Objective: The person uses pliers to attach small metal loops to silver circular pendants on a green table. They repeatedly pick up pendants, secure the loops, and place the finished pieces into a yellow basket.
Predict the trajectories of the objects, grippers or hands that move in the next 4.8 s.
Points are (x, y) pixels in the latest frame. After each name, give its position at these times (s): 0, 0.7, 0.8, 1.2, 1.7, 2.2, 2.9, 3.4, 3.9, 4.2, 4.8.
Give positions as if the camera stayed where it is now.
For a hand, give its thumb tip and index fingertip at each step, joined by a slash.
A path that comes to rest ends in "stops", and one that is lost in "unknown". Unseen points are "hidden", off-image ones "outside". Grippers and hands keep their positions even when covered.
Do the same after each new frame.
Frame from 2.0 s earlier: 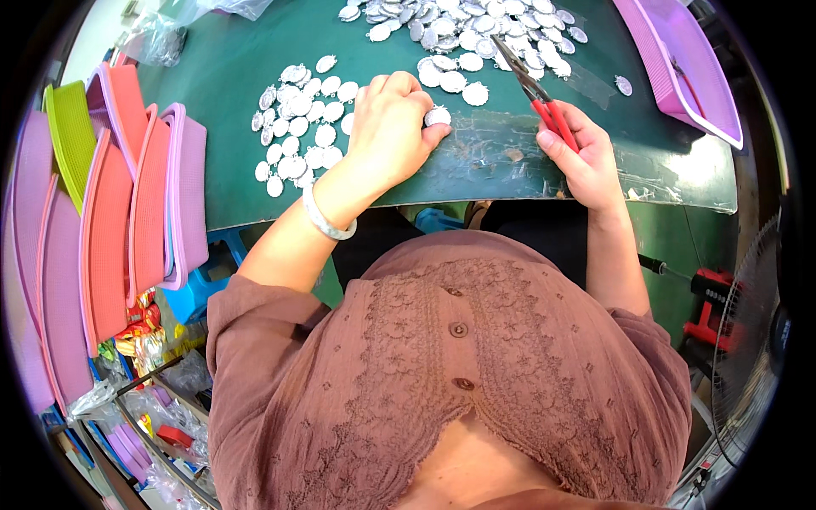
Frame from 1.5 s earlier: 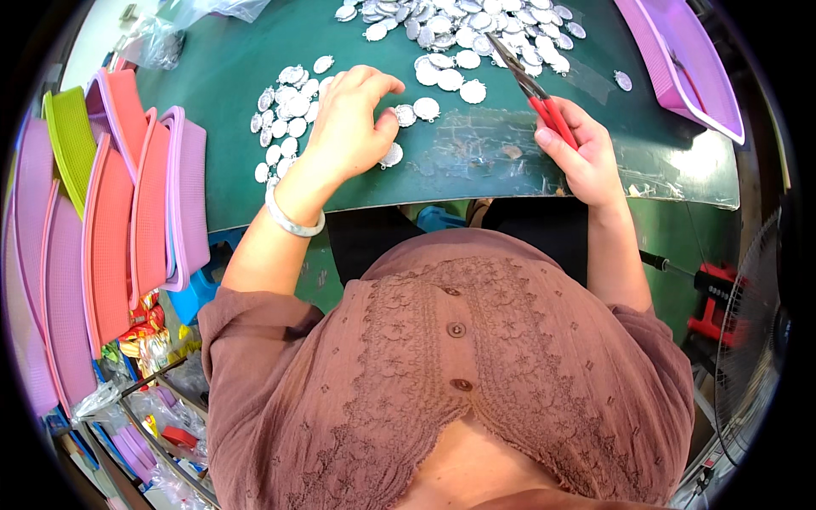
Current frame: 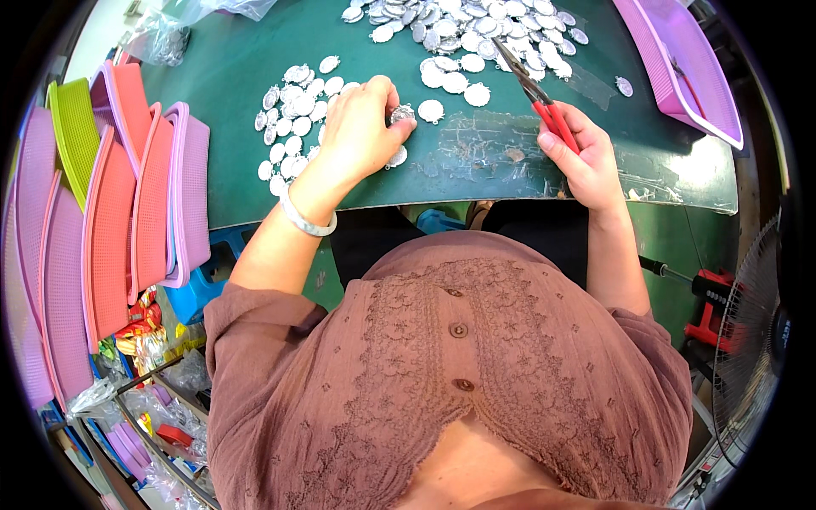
silver round pendant: (403, 116) (369, 55) (364, 60) (351, 66) (335, 42) (313, 32) hidden hidden hidden hidden hidden
silver round pendant: (431, 111) (431, 111) (431, 111) (431, 111) (431, 111) (431, 111) (431, 111) (412, 126) (415, 124) (415, 124) (409, 107)
left hand: (406, 122)/(390, 103) (351, 53)/(366, 42) (346, 55)/(362, 45) (338, 61)/(353, 52) (320, 46)/(336, 24) (308, 47)/(317, 21) (403, 110)/(414, 85) (414, 134)/(393, 111) (410, 137)/(400, 112) (414, 138)/(400, 115) (418, 116)/(410, 105)

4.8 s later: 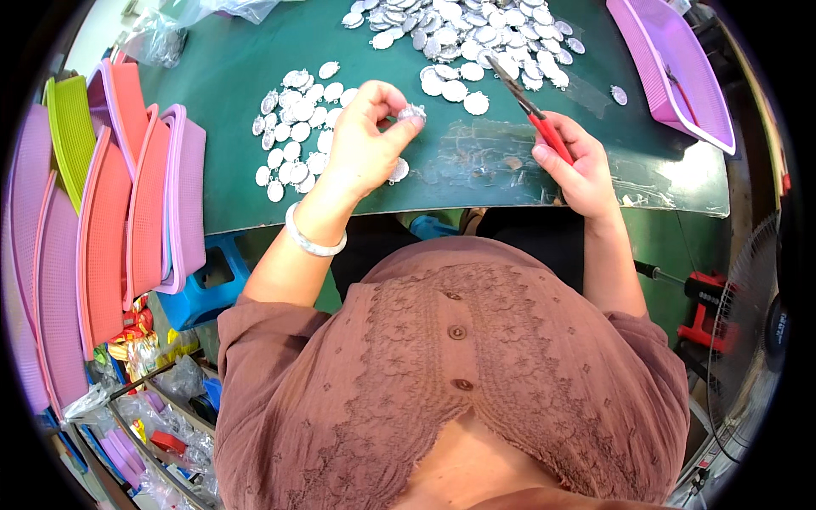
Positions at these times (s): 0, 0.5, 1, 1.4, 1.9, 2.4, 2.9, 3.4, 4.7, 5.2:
red-handled pliers: (533, 113) (501, 133) (473, 141) (472, 143) (470, 148) (472, 147) (474, 151) (505, 108) (536, 100) (480, 101)
silver round pendant: (411, 115) (395, 116) (390, 125) (390, 124) (391, 124) (389, 126) (393, 129) (384, 120) (402, 115) (453, 163)
left hand: (419, 123)/(411, 113) (404, 106)/(412, 101) (392, 116)/(402, 127) (394, 113)/(404, 129) (398, 117)/(403, 133) (394, 118)/(401, 136) (398, 124)/(405, 133) (378, 116)/(397, 119) (392, 110)/(409, 120) (449, 153)/(460, 163)
right hand: (534, 151)/(531, 125) (504, 170)/(503, 139) (478, 179)/(478, 150) (479, 180)/(479, 153) (476, 183)/(477, 159) (479, 180)/(480, 160) (479, 180)/(478, 166) (509, 144)/(505, 135) (531, 145)/(519, 121) (480, 158)/(469, 123)

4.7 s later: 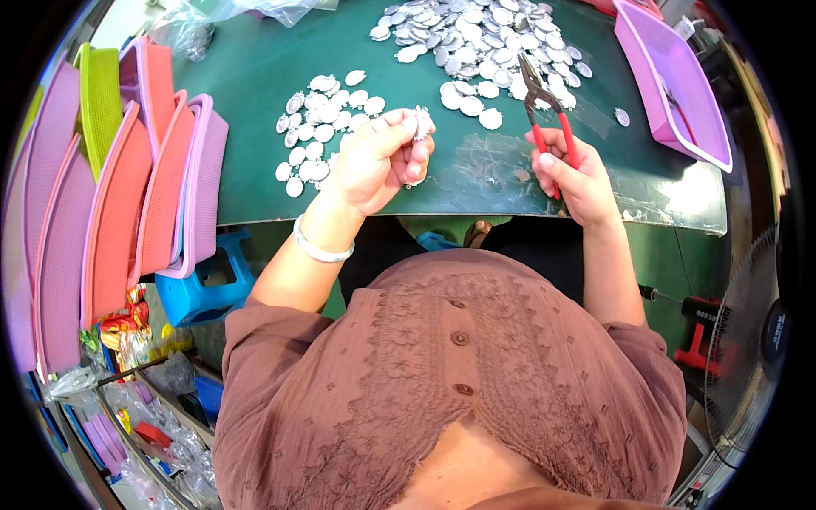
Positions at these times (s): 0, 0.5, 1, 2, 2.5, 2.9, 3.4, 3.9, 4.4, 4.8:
red-handled pliers: (543, 117) (495, 116) (476, 130) (550, 122) (564, 128) (574, 133) stops
silver round pendant: (421, 124) (465, 171) (465, 176) hidden hidden hidden hidden hidden hidden hidden
silver round pendant: hidden hidden hidden (462, 92) (455, 123) stops
silver round pendant: hidden hidden hidden hidden (441, 140) (447, 143) (444, 166) (443, 173) stops
silver round pendant: hidden hidden hidden hidden hidden hidden (434, 137) (434, 138) (424, 134) (415, 116)
left hand: (412, 119)/(427, 129) (462, 161)/(472, 171) (461, 166)/(470, 177) (444, 127)/(462, 94) (438, 147)/(440, 122) (445, 153)/(438, 134) (432, 157)/(423, 156) (428, 147)/(424, 134) (416, 131)/(411, 132) (413, 117)/(403, 121)
right hand: (537, 158)/(527, 137) (490, 167)/(482, 135) (486, 169)/(475, 139) (560, 153)/(571, 119) (574, 159)/(589, 122) (583, 161)/(601, 126) stops

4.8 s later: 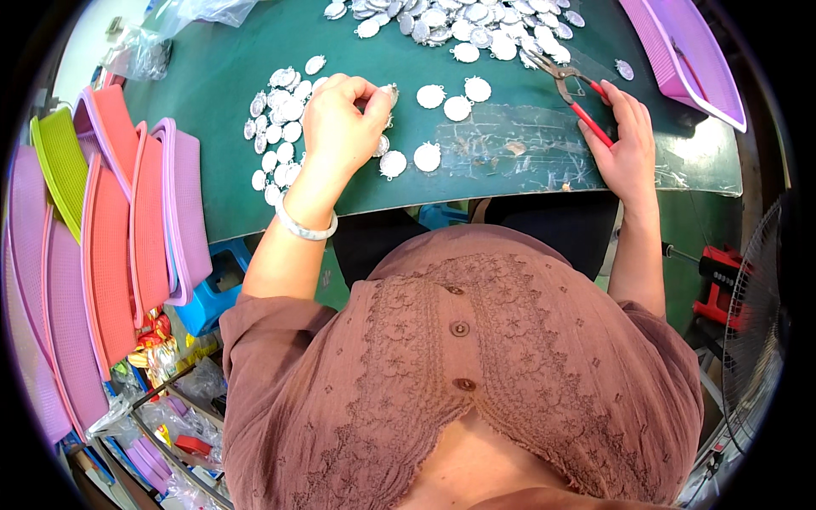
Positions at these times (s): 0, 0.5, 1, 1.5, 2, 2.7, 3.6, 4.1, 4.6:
red-handled pliers: (574, 93) (574, 93) (574, 93) (574, 93) (574, 93) (574, 93) (507, 129) (490, 148) (491, 154)
silver round pendant: (431, 96) (431, 96) (431, 96) (431, 96) (424, 88) (415, 89) (397, 120) (380, 154) (387, 159)
silver round pendant: (388, 96) (403, 104) (403, 104) (403, 104) hidden hidden hidden hidden hidden
left hand: (386, 97)/(377, 102) (400, 113)/(396, 83) (402, 115)/(389, 94) (403, 115)/(386, 93) (426, 97)/(414, 88) (413, 94)/(403, 81) (411, 109)/(428, 112) (401, 135)/(414, 150) (408, 141)/(424, 149)

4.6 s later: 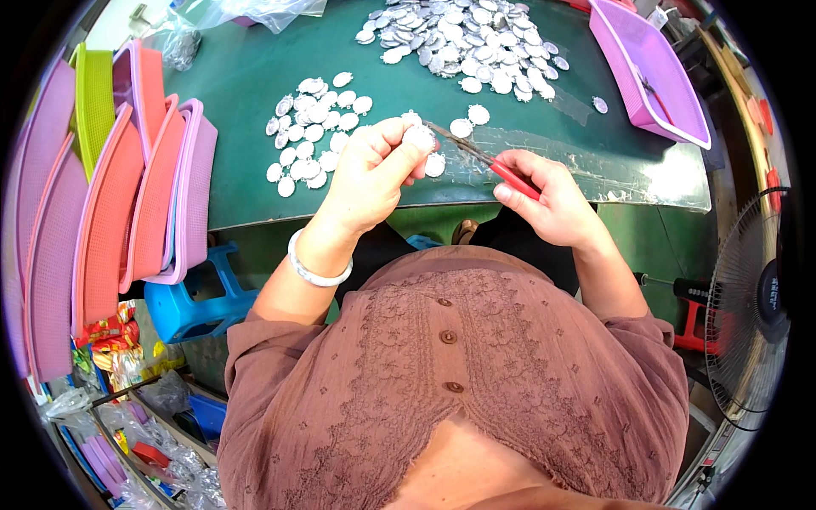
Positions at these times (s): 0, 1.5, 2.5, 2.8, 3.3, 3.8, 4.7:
red-handled pliers: (490, 162) (548, 126) (541, 130) (535, 135) (520, 137) stops
silver round pendant: (460, 127) (459, 125) (438, 131) (437, 128) (464, 113) stops
left hand: (428, 138)/(438, 149) (459, 136)/(446, 121) (437, 143)/(419, 129) (435, 141)/(428, 122) (467, 118)/(465, 114) (468, 113)/(468, 123) (468, 115)/(472, 130)
right hand: (495, 192)/(495, 170) (544, 151)/(556, 129) (543, 159)/(556, 130) (541, 163)/(552, 132) (529, 167)/(532, 133) (524, 163)/(530, 138) (521, 164)/(524, 147)

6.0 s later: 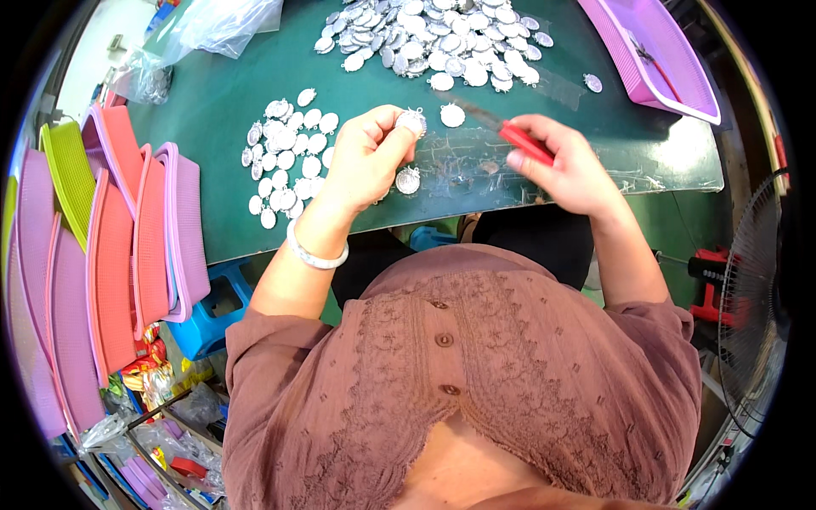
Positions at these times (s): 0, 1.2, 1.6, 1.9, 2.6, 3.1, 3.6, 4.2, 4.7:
red-handled pliers: (501, 127) (515, 109) (514, 113) (510, 115) (504, 121) (507, 133) (505, 134) (520, 103) (530, 99)
silver round pendant: (453, 115) (443, 109) (438, 95) (439, 96) (440, 98) (437, 109) (433, 112) (374, 107) hidden
left hand: (423, 129)/(422, 141) (438, 115)/(424, 100) (448, 96)/(445, 93) (446, 96)/(445, 95) (449, 96)/(456, 109) (448, 112)/(455, 121) (445, 116)/(452, 127) (386, 101)/(385, 96) (370, 106)/(364, 82)
right hand: (509, 157)/(509, 130) (521, 141)/(526, 119) (521, 143)/(524, 120) (516, 145)/(519, 127) (510, 149)/(512, 136) (511, 160)/(514, 152) (512, 166)/(510, 161) (524, 132)/(525, 125) (532, 129)/(531, 116)

